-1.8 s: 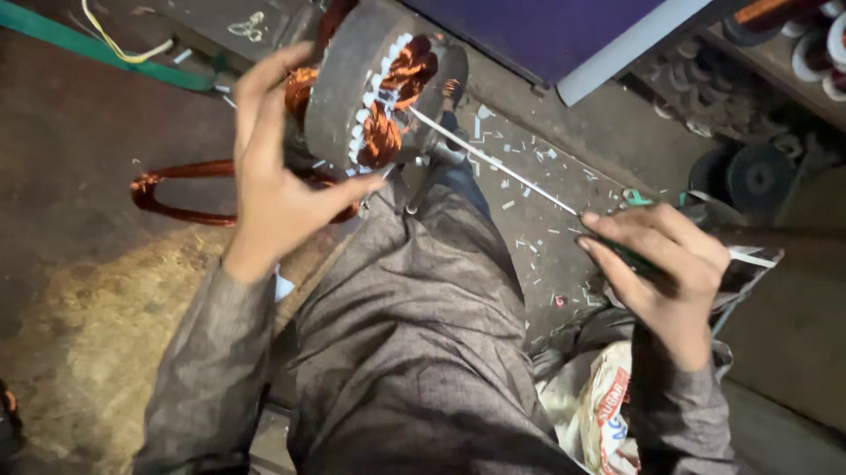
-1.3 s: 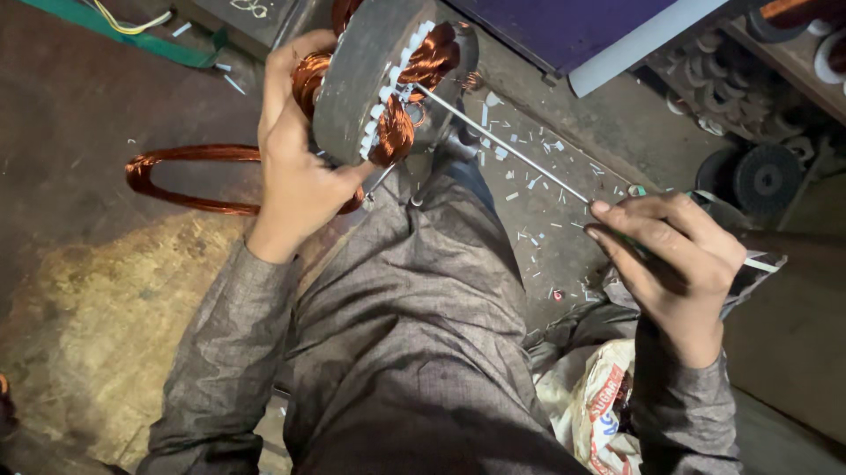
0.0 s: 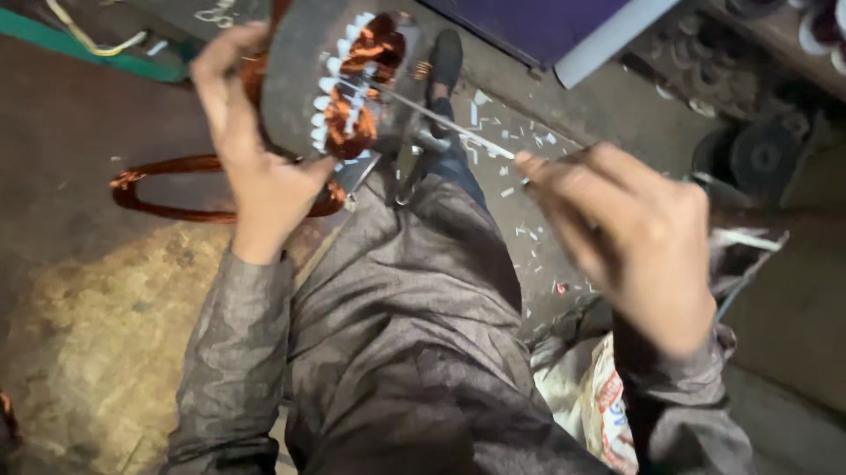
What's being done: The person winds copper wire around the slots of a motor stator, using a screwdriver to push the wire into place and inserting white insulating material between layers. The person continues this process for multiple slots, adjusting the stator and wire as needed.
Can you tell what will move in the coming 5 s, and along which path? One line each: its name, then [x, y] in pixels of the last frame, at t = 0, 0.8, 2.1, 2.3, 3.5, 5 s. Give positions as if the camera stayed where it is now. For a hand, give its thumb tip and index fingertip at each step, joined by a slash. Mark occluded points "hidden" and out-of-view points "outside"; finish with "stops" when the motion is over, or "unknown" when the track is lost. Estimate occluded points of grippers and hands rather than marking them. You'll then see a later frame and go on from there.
green-handled screwdriver: [496, 149] [523, 183] [546, 236] [404, 261] [202, 333] [202, 333]
copper wire coil: [218, 185] [218, 185] [218, 185] [218, 185] [172, 174] [434, 128]
left hand: [352, 111]/[264, 30] [355, 149]/[291, 78] [326, 198]/[237, 138] [296, 235]/[221, 178] unknown
right hand: [521, 175]/[508, 145] [574, 221]/[567, 190] [559, 258]/[556, 232] [426, 282]/[422, 259] [268, 231]/[270, 222] [448, 169]/[453, 151]

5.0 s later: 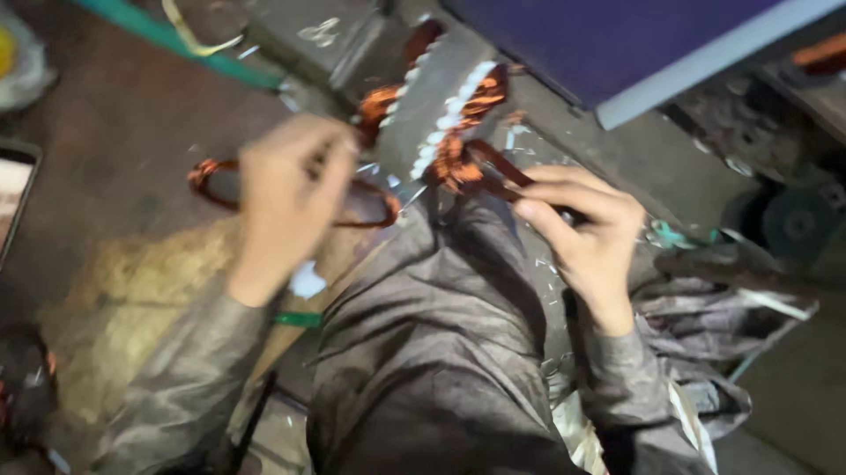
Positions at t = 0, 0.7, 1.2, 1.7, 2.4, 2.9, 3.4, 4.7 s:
copper wire coil: [496, 165] [484, 186] [481, 191] [552, 161] [552, 161] [552, 161] [552, 161] [481, 183]
white insulation paper piece: hidden hidden hidden hidden [382, 258] [461, 270] [490, 132] hidden
left hand: [356, 148]/[364, 152] [422, 109]/[447, 81] [402, 97]/[422, 77] [307, 132]/[290, 122] [382, 272]/[377, 264] [450, 291]/[446, 267] [373, 72]/[363, 63] [427, 90]/[417, 59]
right hand: [519, 205]/[527, 190] [507, 150]/[520, 138] [501, 142]/[512, 128] [363, 300]/[342, 279] [397, 271]/[392, 256] [463, 273]/[465, 256] [501, 143]/[517, 134] [483, 122]/[499, 110]

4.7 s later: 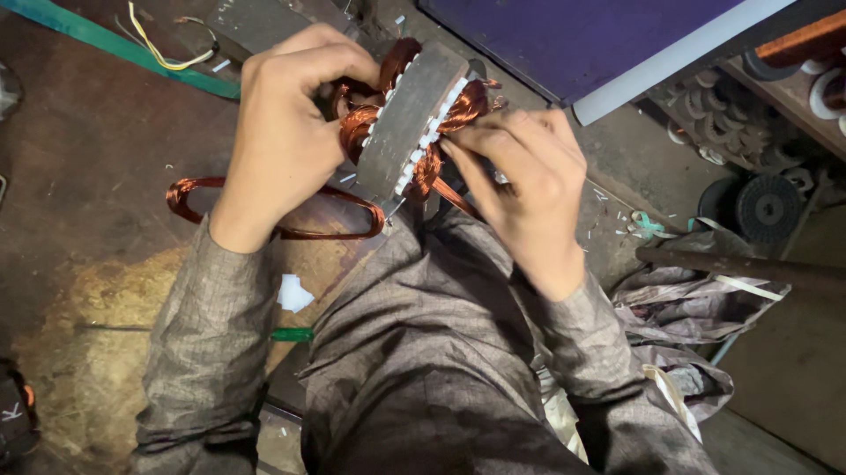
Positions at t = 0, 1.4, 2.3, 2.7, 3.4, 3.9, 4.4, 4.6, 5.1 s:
green-handled screwdriver: [275, 334] [275, 334] [275, 334] [275, 334] [275, 334] [275, 334] [171, 355] [176, 362] [171, 350]
copper wire coil: [456, 195] [512, 138] [477, 149] [477, 153] [470, 181] stops
white insulation paper piece: hidden hidden hidden hidden hidden hidden [311, 299] [310, 301] [390, 281]
left hand: [388, 115]/[374, 86] [359, 137]/[368, 86] [353, 155]/[349, 128] [359, 153]/[364, 117] [356, 149]/[374, 128] [313, 337]/[287, 313] [283, 352]/[250, 342] [287, 334]/[260, 331] [383, 292]/[380, 288]
right hand: [445, 144]/[460, 133] [525, 193]/[537, 160] [417, 174]/[441, 166] [416, 172]/[450, 170] [447, 179]/[455, 167] [343, 315]/[331, 292] [337, 328]/[313, 311] [344, 324]/[321, 314] [395, 294]/[395, 277]

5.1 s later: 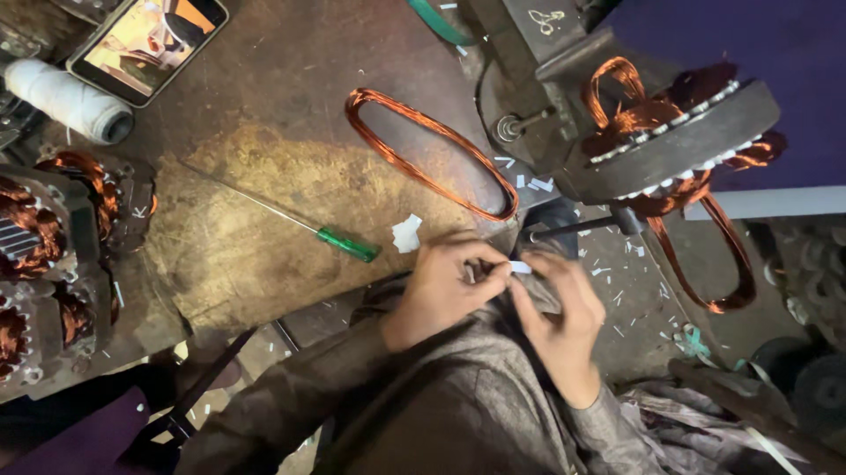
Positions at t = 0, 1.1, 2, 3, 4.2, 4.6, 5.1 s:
copper wire coil: [681, 218] [681, 218] [681, 218] [672, 220] [658, 214] [673, 231] [660, 250]
white insulation paper piece: [518, 267] [642, 267] [678, 195] hidden hidden hidden hidden
left hand: [507, 272]/[504, 266] [597, 268]/[584, 218] [598, 233]/[590, 129] [618, 91]/[621, 68] [585, 110]/[610, 88] [588, 113]/[596, 103] [608, 342]/[625, 281]
right hand: [513, 279]/[526, 265] [643, 279]/[669, 276] [671, 215]/[698, 206] [645, 274]/[663, 261] [629, 278]/[644, 264] [618, 287]/[640, 282] [593, 336]/[605, 320]

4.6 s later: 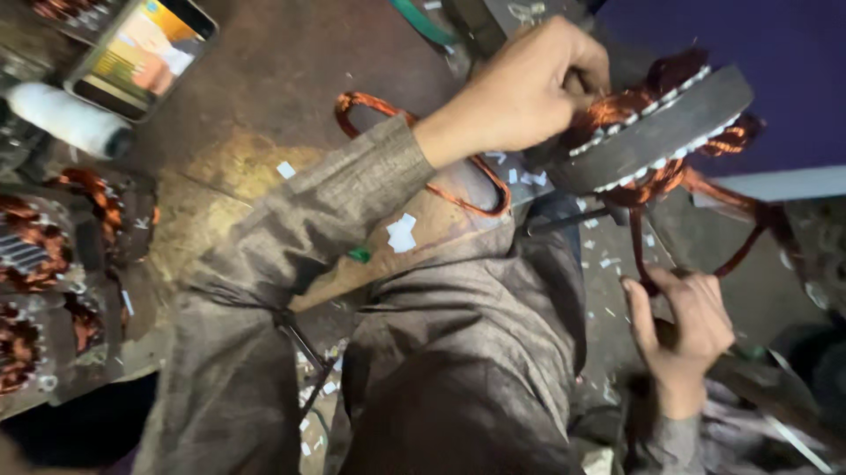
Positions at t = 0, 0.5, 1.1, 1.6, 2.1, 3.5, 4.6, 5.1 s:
copper wire coil: [681, 211] [666, 231] [668, 249] [682, 194] [675, 200] [666, 207] [663, 210] [648, 209]
left hand: [583, 102]/[590, 92] [615, 324]/[631, 264] [631, 268]/[640, 284] [634, 142]/[632, 143] [614, 126]/[652, 100] [594, 110]/[587, 98] [633, 91]/[614, 85] [628, 113]/[643, 78]
right hand: [630, 272]/[651, 266] [603, 320]/[617, 305] [729, 265]/[711, 245] [703, 178]/[715, 196] [689, 191]/[721, 191] [691, 175]/[716, 176] [689, 168]/[742, 173] [642, 221]/[738, 224]

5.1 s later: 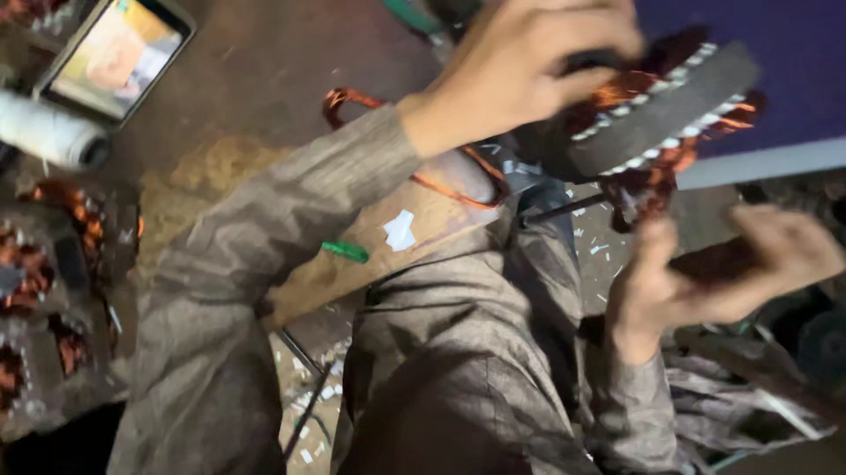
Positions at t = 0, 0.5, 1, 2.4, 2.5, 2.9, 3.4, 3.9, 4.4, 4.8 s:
copper wire coil: [645, 178] [666, 172] [665, 161] [676, 180] [663, 174] [671, 167] [657, 164] [654, 167] [646, 162] [633, 192]
left hand: [620, 76]/[636, 36] [607, 117]/[628, 88] [585, 117]/[594, 95] [645, 98]/[662, 63] [637, 90]/[634, 61] [591, 82]/[587, 74] [551, 86]/[576, 62] [636, 158]/[572, 80] [622, 150]/[570, 87] [618, 154]/[573, 88]
right hand: [636, 191]/[737, 188] [658, 186]/[684, 171] [651, 195]/[651, 175] [630, 184]/[642, 184] [633, 188]/[644, 187] [663, 214]/[692, 197] [664, 214]/[679, 199] [683, 232]/[721, 225] [680, 205]/[659, 197] [633, 264]/[662, 214]

